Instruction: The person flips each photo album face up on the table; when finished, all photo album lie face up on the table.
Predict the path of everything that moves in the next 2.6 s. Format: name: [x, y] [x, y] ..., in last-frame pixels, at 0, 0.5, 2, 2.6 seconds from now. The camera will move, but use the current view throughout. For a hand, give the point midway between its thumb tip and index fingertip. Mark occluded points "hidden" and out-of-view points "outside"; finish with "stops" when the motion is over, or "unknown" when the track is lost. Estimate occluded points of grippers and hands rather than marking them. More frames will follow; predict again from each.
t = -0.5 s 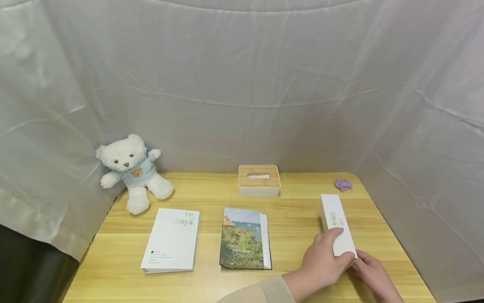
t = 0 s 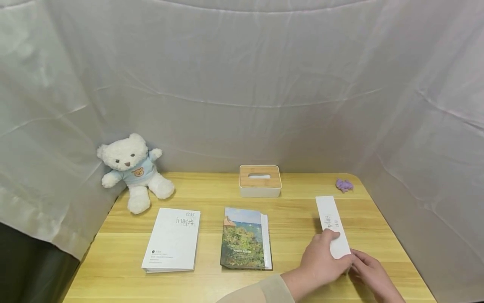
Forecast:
white photo album: [333, 230] [328, 233] [331, 241] hidden
left hand: [348, 245] [342, 245] [328, 253] unknown

